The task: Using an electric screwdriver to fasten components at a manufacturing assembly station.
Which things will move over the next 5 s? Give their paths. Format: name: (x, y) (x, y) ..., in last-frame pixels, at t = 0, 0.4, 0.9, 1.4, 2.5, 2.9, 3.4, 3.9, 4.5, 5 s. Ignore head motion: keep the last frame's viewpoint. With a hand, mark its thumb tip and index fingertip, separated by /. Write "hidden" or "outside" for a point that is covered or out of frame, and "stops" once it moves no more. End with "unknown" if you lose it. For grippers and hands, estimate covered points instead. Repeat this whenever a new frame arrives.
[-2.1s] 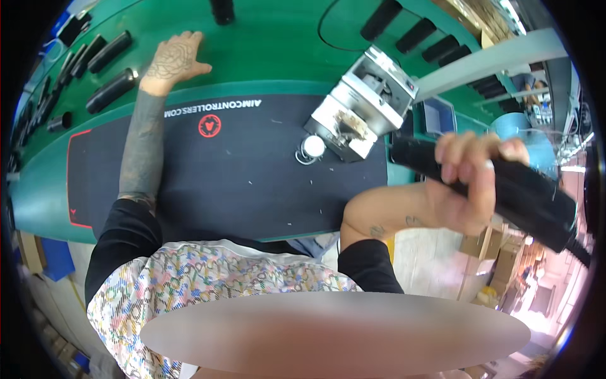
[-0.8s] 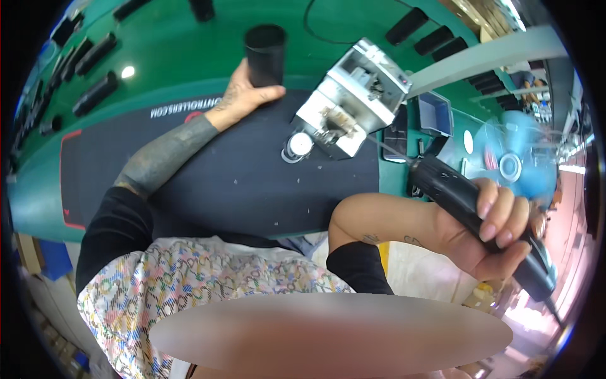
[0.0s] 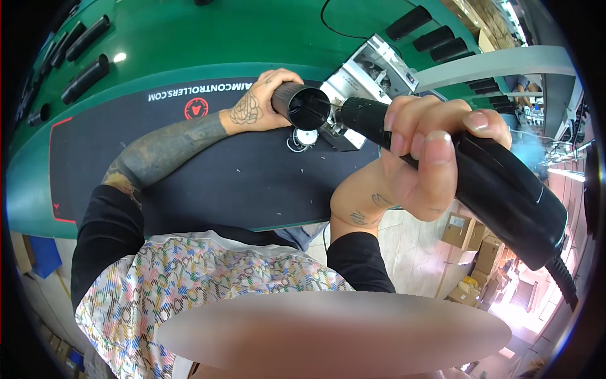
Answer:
black electric screwdriver: (454, 166) (444, 136) (477, 221) (472, 232) (474, 238) (469, 202) (448, 183) (454, 172) (472, 227) (485, 220)
black cylindrical housing: (300, 105) (295, 95) (291, 90) (282, 99) (276, 93) (275, 118) (277, 115) (279, 108) (279, 98) (293, 103)
left hand: (297, 115)/(302, 83) (293, 115)/(301, 78) (297, 104)/(297, 67) (297, 100)/(294, 71) (292, 96)/(288, 59) (301, 110)/(294, 74) (303, 107)/(294, 74) (303, 112)/(297, 79) (296, 110)/(298, 73) (299, 108)/(301, 72)
right hand: (434, 141)/(492, 103) (394, 88)/(432, 58) (502, 242)/(527, 220) (512, 277)/(538, 249) (510, 279)/(529, 265) (494, 211)/(523, 169) (431, 153)/(481, 111) (446, 151)/(508, 125) (508, 279)/(523, 265) (508, 229)/(532, 207)

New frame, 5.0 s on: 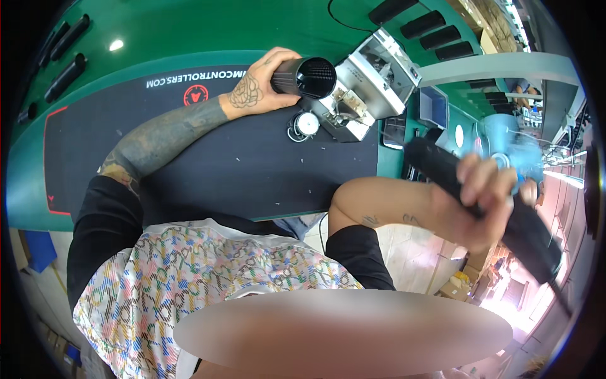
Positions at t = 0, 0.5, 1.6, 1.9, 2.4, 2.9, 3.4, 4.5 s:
black electric screwdriver: (485, 204) (478, 199) (494, 176) (485, 202) (479, 205) (458, 148) (465, 178) (451, 157)
black cylindrical housing: (304, 78) (300, 81) (290, 84) (304, 90) (293, 90) (303, 88) (295, 85) (287, 94)
right hand: (508, 212)/(529, 193) (522, 230)/(537, 201) (516, 179)/(525, 181) (494, 202)/(530, 192) (521, 238)/(534, 211) (441, 107)/(477, 80) (485, 197)/(488, 175) (431, 138)/(486, 107)

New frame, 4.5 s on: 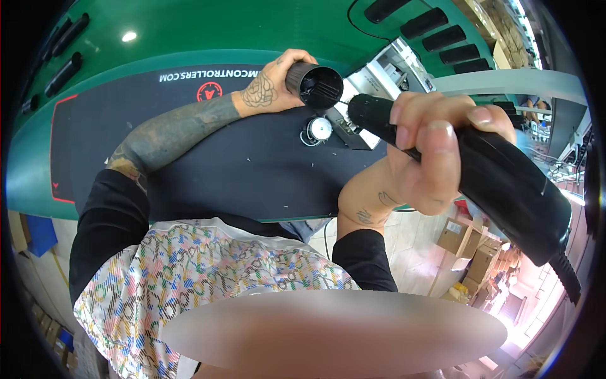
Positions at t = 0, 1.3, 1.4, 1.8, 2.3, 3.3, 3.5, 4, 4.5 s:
black electric screwdriver: (464, 159) (501, 208) (499, 210) (489, 226) (474, 189) (467, 144) (471, 151) (464, 149) (466, 159)
black cylindrical housing: (313, 84) outside outside outside outside hidden hidden hidden hidden
black cylindrical housing: (385, 8) outside outside (326, 19) (317, 99) (313, 94) (314, 95) (319, 96) (314, 99)
left hand: (313, 94)/(311, 61) (385, 17)/outside (384, 8)/outside (323, 37)/(311, 18) (305, 100)/(309, 70) (302, 102)/(316, 69) stops
right hand: (446, 140)/(499, 112) (522, 234)/(541, 208) (526, 243)/(546, 218) (521, 269)/(535, 247) (485, 197)/(528, 184) (438, 103)/(488, 98) (443, 109)/(493, 103) (431, 102)/(478, 82) (427, 115)/(483, 95)

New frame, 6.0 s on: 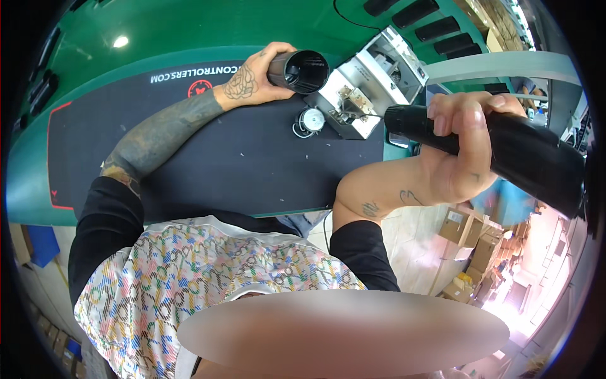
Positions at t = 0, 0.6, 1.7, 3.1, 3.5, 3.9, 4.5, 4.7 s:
black electric screwdriver: (488, 147) (470, 158) (485, 165) (484, 153) (478, 222) (454, 115) (494, 197) (497, 157)
black cylindrical housing: (298, 71) (301, 83) (291, 79) (285, 71) (273, 66) (283, 58) (174, 14) (149, 8)
left hand: (294, 90)/(296, 51) (293, 91)/(300, 53) (296, 87)/(294, 52) (290, 86)/(295, 51) (295, 86)/(293, 53) (296, 88)/(294, 53) (200, 34)/(201, 10) (205, 27)/(209, 0)
right hand: (474, 119)/(504, 103) (465, 137)/(506, 115) (484, 148)/(510, 116) (483, 123)/(509, 109) (517, 267)/(535, 245) (412, 78)/(468, 68) (513, 202)/(531, 186) (487, 128)/(511, 108)

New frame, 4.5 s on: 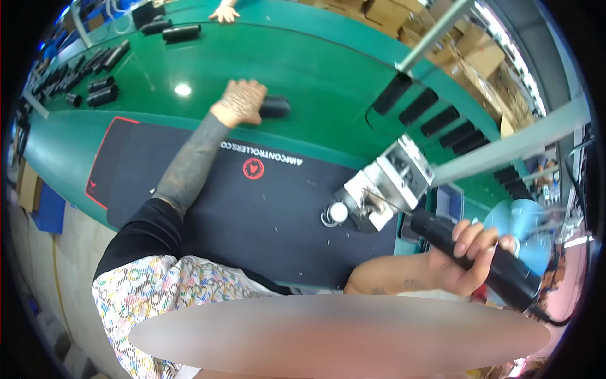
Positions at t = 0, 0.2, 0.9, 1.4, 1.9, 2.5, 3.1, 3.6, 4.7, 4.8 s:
black electric screwdriver: (473, 254) (473, 222) (490, 249) (475, 205) (464, 291) (459, 249) (430, 218) (427, 205) (435, 229) (434, 215)
black cylindrical housing: (265, 107) (249, 94) (295, 61) (295, 61) hidden hidden hidden hidden hidden hidden
black cylindrical housing: (392, 93) (392, 93) (385, 84) (346, 113) (337, 178) (329, 173) (334, 176) (334, 179) (334, 172) (334, 169)
left hand: (260, 115)/(264, 94) (265, 111)/(271, 88) (386, 96)/(369, 72) (345, 118)/(341, 110) (322, 184)/(332, 158) (323, 186)/(332, 156) (327, 187)/(335, 160) (326, 187)/(337, 161) (324, 181)/(330, 151) (323, 181)/(330, 150)
right hand: (489, 253)/(507, 237) (463, 202)/(483, 182) (474, 243)/(500, 223) (443, 190)/(460, 181) (481, 323)/(503, 302) (494, 266)/(506, 235) (425, 209)/(459, 187) (400, 180)/(436, 167) (439, 229)/(460, 205) (426, 196)/(449, 175)

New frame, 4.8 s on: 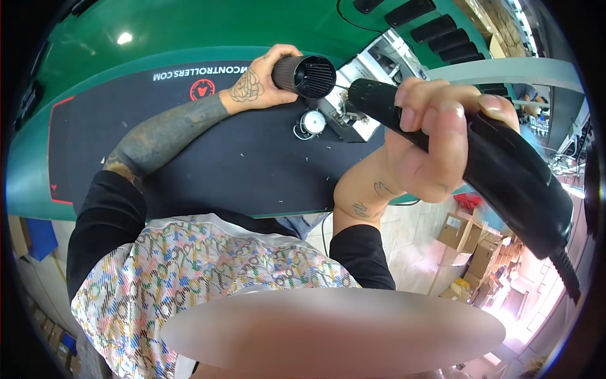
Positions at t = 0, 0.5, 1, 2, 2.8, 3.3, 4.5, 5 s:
black electric screwdriver: (469, 152) (458, 134) (483, 209) (456, 148) (487, 219) (474, 230) (498, 205) (501, 189)
black cylindrical housing: (304, 76) (298, 74) (291, 63) (293, 76) (299, 85) (290, 83) (161, 23) outside
left hand: (295, 93)/(300, 56) (296, 93)/(300, 55) (296, 83)/(296, 45) (301, 94)/(298, 56) (302, 91)/(307, 58) (302, 88)/(304, 57) (163, 31)/(162, 12) (336, 20)/(337, 6)
right hand: (455, 119)/(494, 95) (432, 88)/(470, 65) (519, 241)/(517, 228) (433, 121)/(496, 108) (496, 215)/(531, 211) (513, 280)/(531, 259) (513, 204)/(539, 186) (513, 195)/(531, 160)

